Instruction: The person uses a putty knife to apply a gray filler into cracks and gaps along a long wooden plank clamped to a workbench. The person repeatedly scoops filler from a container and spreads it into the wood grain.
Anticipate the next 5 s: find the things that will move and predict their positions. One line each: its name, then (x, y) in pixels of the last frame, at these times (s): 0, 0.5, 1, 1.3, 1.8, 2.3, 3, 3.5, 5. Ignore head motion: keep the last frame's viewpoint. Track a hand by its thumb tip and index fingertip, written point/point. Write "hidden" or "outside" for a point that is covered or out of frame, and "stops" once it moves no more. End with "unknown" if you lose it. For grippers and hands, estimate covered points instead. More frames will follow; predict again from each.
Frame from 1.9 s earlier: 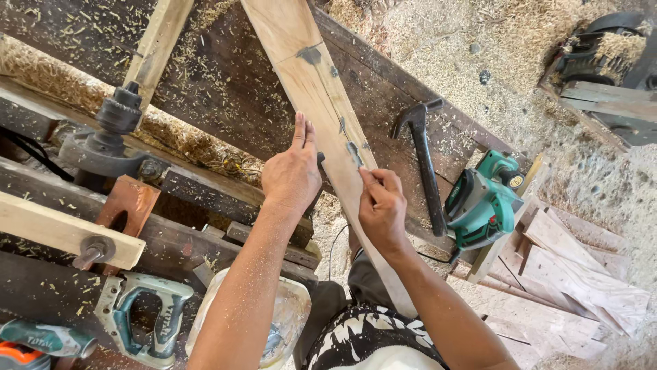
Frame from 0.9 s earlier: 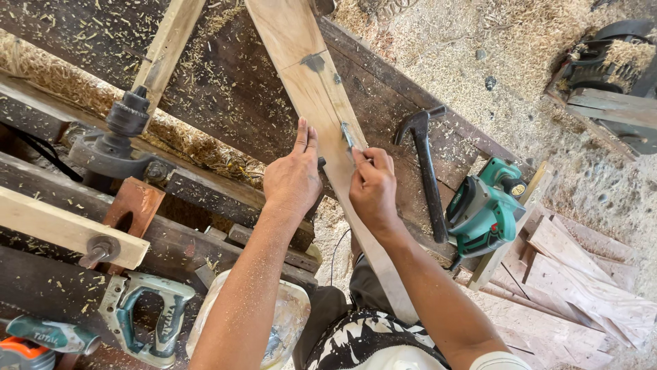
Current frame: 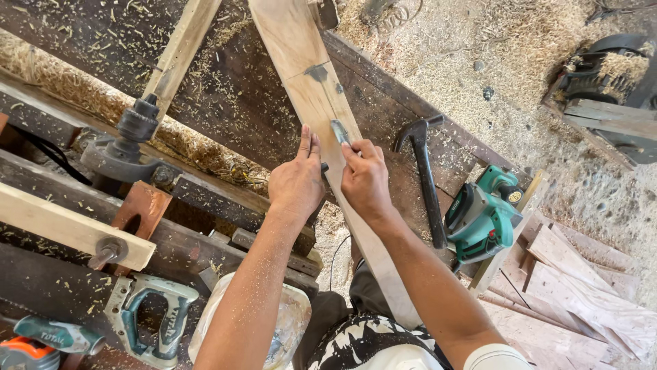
narrow putty knife with dark handle: (345, 141) (337, 128) (359, 153) (372, 168) (358, 165) (362, 163) (355, 148) (352, 108) (390, 184)
right hand: (350, 160)/(344, 143) (348, 145)/(338, 128) (361, 149)/(355, 136) (377, 181)/(372, 165) (362, 185)/(354, 171) (367, 176)/(359, 162) (373, 161)/(355, 151) (375, 121)/(352, 108) (399, 193)/(381, 191)

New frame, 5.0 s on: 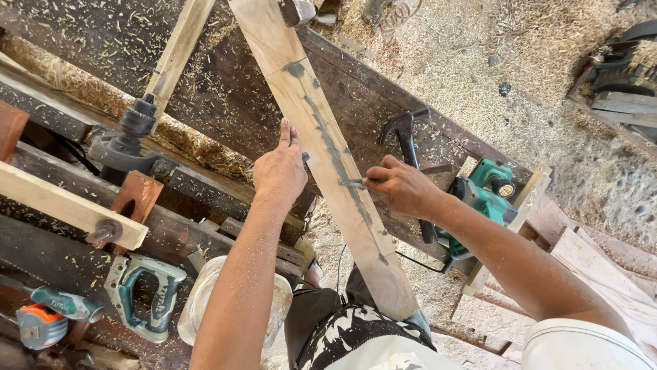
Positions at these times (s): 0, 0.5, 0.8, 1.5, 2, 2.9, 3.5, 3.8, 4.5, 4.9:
narrow putty knife with dark handle: (372, 180) (399, 287) (390, 311) (351, 339) (342, 360) (489, 322) (438, 286) (393, 294) outside outside
square wooden paddle with gray filler: (238, 308) (238, 308) (238, 308) (238, 308) (238, 308) (303, 270) (232, 343) (226, 336) (199, 347) outside
small dark cylindrical object: (305, 157) (312, 228) outside hidden hidden outside outside outside outside outside
left hand: (287, 167)/(290, 125) (317, 228)/(317, 215) outside/(274, 368) (251, 369)/(224, 366) outside (305, 365)/(272, 360) outside outside outside outside
right hand: (381, 189)/(364, 186) (405, 289)/(396, 282) (390, 307)/(384, 295) (353, 338)/(348, 321) (343, 358)/(335, 343) (486, 336)/(486, 317) (448, 313)/(445, 291) (400, 320)/(397, 299) outside outside

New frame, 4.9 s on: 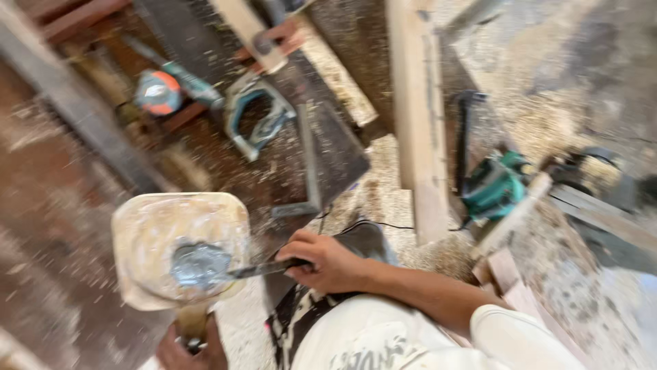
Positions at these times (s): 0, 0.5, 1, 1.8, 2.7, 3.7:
narrow putty knife with dark handle: (262, 269) (218, 271) (207, 299) (193, 285) (207, 246) (291, 218)
square wooden paddle with gray filler: (182, 253) (163, 293) (162, 291) (136, 282) (137, 278) (126, 291)
small dark cylindrical object: (194, 345) (211, 354) (202, 348) (184, 339) outside hidden
left hand: (215, 313)/(178, 315) (217, 333)/(191, 351) (213, 329)/(191, 342) outside/(209, 359) outside/(168, 367) (178, 336)/(154, 357)
right hand: (293, 274)/(284, 261) (248, 271)/(225, 265) (234, 310)/(220, 296) (211, 290)/(195, 279) (230, 253)/(219, 242) (300, 222)/(297, 203)

